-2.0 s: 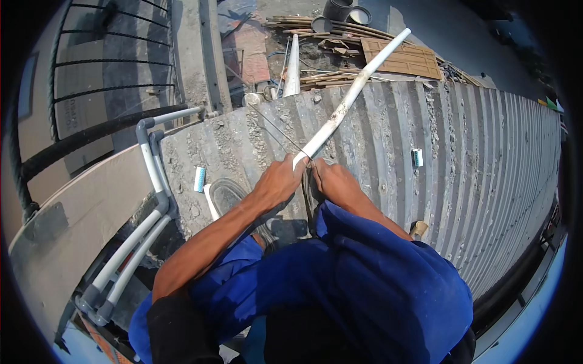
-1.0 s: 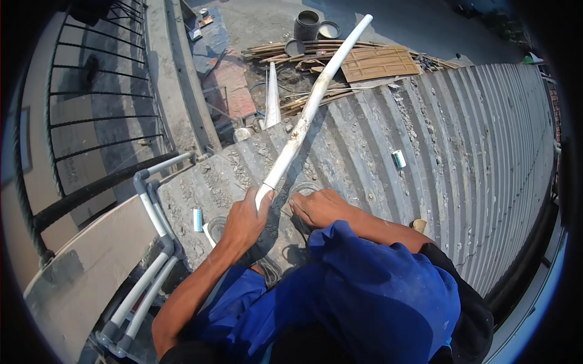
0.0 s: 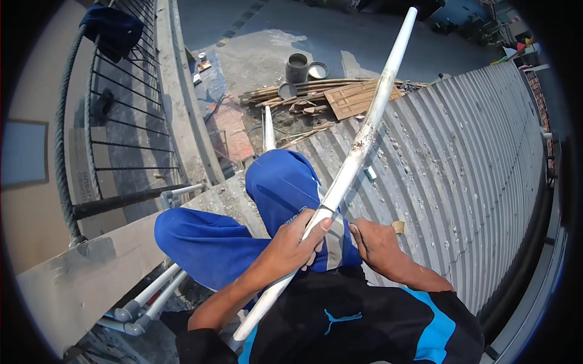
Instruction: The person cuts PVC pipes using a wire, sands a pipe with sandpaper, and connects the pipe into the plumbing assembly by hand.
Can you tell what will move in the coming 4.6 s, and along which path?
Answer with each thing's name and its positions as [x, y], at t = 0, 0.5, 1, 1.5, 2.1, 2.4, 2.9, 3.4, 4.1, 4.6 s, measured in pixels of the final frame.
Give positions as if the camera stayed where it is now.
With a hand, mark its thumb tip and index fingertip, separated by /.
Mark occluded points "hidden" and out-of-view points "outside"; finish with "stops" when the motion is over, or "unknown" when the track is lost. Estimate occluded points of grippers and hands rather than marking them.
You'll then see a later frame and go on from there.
bent white PVC pipe with scorch marks: [367, 133] [397, 171] [412, 212] [408, 225] [408, 226] [406, 225] [412, 230] [414, 239] [409, 236] [405, 236]
straight white PVC pipe with blue print: [269, 298] [261, 316] [278, 307] [293, 299] [293, 295] [292, 294] [293, 299] [293, 300] [293, 300] [297, 297]
thin dark cutting wire: [323, 207] [342, 224] [352, 247] [349, 248] [347, 243] [348, 242] [364, 276] [353, 245] [357, 265] [357, 264]
left hand: [328, 224]/[322, 228] [350, 245]/[332, 243] [357, 272]/[340, 270] [360, 275]/[346, 283] [358, 274]/[345, 280] [358, 272]/[344, 279] [361, 278]/[348, 284] [365, 280]/[353, 280] [365, 270]/[350, 271] [357, 280]/[346, 282]
right hand: [347, 233]/[355, 232] [361, 247]/[369, 249] [372, 286]/[382, 286] [369, 286]/[376, 288] [366, 283]/[371, 283] [365, 288]/[371, 286] [378, 309]/[384, 307] [366, 287]/[370, 284] [371, 301]/[374, 297] [371, 302]/[375, 297]

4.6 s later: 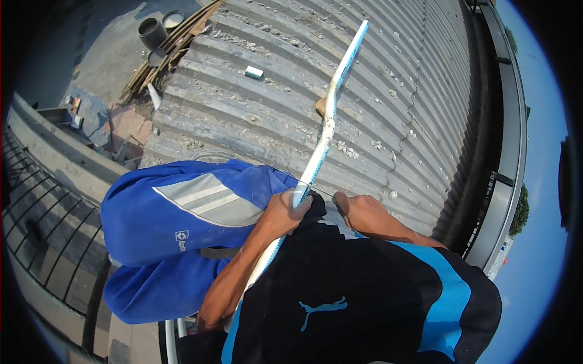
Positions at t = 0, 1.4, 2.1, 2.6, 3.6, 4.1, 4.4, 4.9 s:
bent white PVC pipe with scorch marks: [330, 116] [339, 127] [334, 125] [331, 123] [333, 128] [327, 126] [331, 124] [327, 128]
straight white PVC pipe with blue print: [266, 258] [271, 250] stops
thin dark cutting wire: [299, 181] [306, 187] [314, 194] [299, 182] [312, 193] [305, 184] [302, 184] [282, 174]
right hand: [344, 209]/[344, 202] [350, 221]/[348, 210] [362, 222]/[361, 214] [343, 212]/[342, 204] [357, 216]/[358, 210] [347, 211]/[352, 206] [335, 209]/[339, 206] [323, 204]/[331, 201]

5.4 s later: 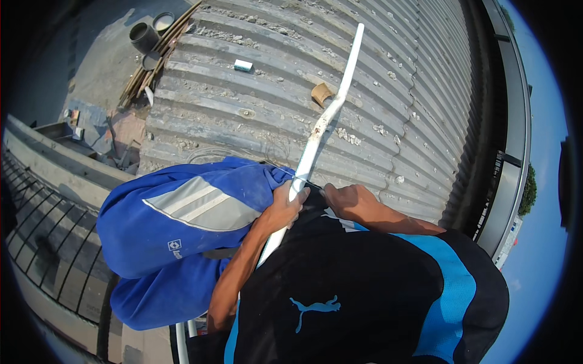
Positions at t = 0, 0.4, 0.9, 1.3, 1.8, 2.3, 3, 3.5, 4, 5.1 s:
bent white PVC pipe with scorch marks: [326, 118] [328, 116] [328, 115] [331, 120] [328, 119] [332, 120] [332, 121] [301, 103] [301, 103] [243, 119]
straight white PVC pipe with blue print: [272, 244] [273, 243] [271, 243] [271, 244] [272, 242] [275, 241] [274, 243] [273, 240] [253, 300] outside
thin dark cutting wire: [287, 173] [284, 170] [278, 171] [290, 178] [278, 171] [299, 179] [278, 165] [314, 160] [300, 152] hidden
left hand: [308, 191]/[301, 196] [309, 190]/[303, 195] [308, 191]/[301, 198] [311, 194]/[302, 202] [310, 192]/[301, 204] [313, 194]/[307, 201] [316, 199]/[310, 201] [312, 191]/[307, 195] [321, 196]/[315, 182] outside
right hand: [323, 199]/[331, 194] [327, 197]/[333, 193] [320, 195]/[325, 189] [331, 201]/[336, 193] [318, 196]/[323, 189] [339, 200]/[344, 196] [324, 195]/[332, 191] [346, 189]/[353, 188] [325, 153]/[329, 142] [187, 64]/[178, 50]

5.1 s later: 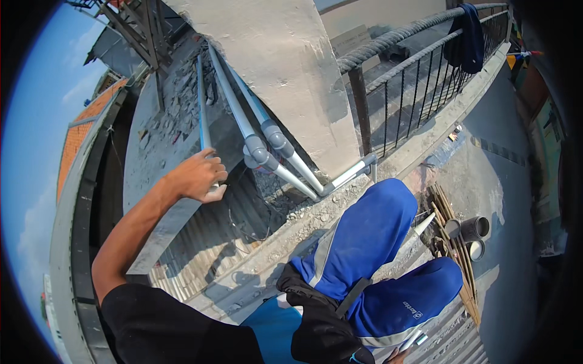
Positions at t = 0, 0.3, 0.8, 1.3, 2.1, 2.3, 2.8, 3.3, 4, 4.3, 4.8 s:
bent white PVC pipe with scorch marks: [410, 342] [472, 314] [500, 250] [458, 231] [446, 290] [449, 284] [459, 287] [453, 303] [444, 303] [444, 301] [452, 302]
straight white PVC pipe with blue print: [203, 123] [200, 91] [214, 113] stops
left hand: [223, 189]/[216, 181] [216, 138]/[210, 131] [237, 152]/[228, 134] [427, 213]/[434, 185] [426, 219]/[415, 232] [423, 218]/[426, 232] [406, 241]/[406, 242] [394, 253]/[387, 253] [385, 255]/[376, 265] [376, 267]/[367, 269] [384, 246]/[377, 249]
right hand: [451, 314]/[461, 310] [469, 309]/[479, 304] [487, 272]/[502, 258] [430, 238]/[444, 231] [409, 264]/[421, 269] [409, 265]/[422, 269] [420, 279]/[426, 270] [413, 286]/[417, 277] [404, 287]/[407, 277] [404, 288]/[403, 277] [409, 291]/[414, 281]

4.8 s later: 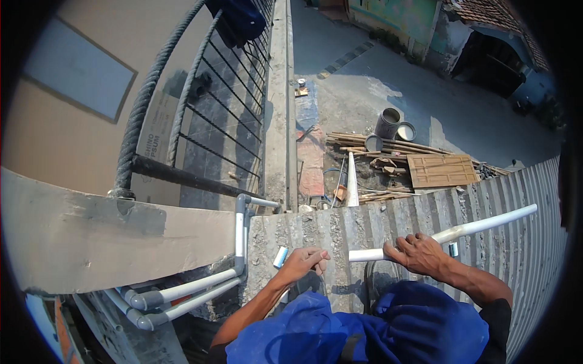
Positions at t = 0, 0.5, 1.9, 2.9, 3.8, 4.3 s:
bent white PVC pipe with scorch marks: [445, 237] [437, 236] [317, 154] [276, 178] [284, 192] [285, 202]
left hand: [329, 257]/[328, 263] [350, 257]/[352, 242] [199, 191]/[210, 181] [226, 149]/[216, 140] [259, 183]/[253, 181] [261, 210]/[257, 203]
right hand: [395, 258]/[389, 247] [389, 254]/[384, 236] [421, 128]/[414, 111] [320, 191]/[316, 181] [325, 193]/[321, 186] [304, 199]/[302, 198]

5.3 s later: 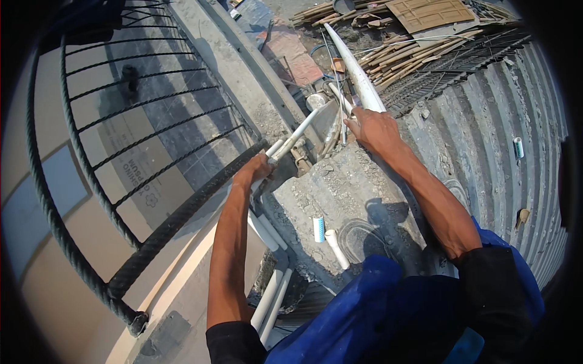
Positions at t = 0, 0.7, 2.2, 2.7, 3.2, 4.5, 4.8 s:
left hand: [274, 165]/[269, 165] [277, 162]/[271, 160] [275, 177]/[267, 169] unknown

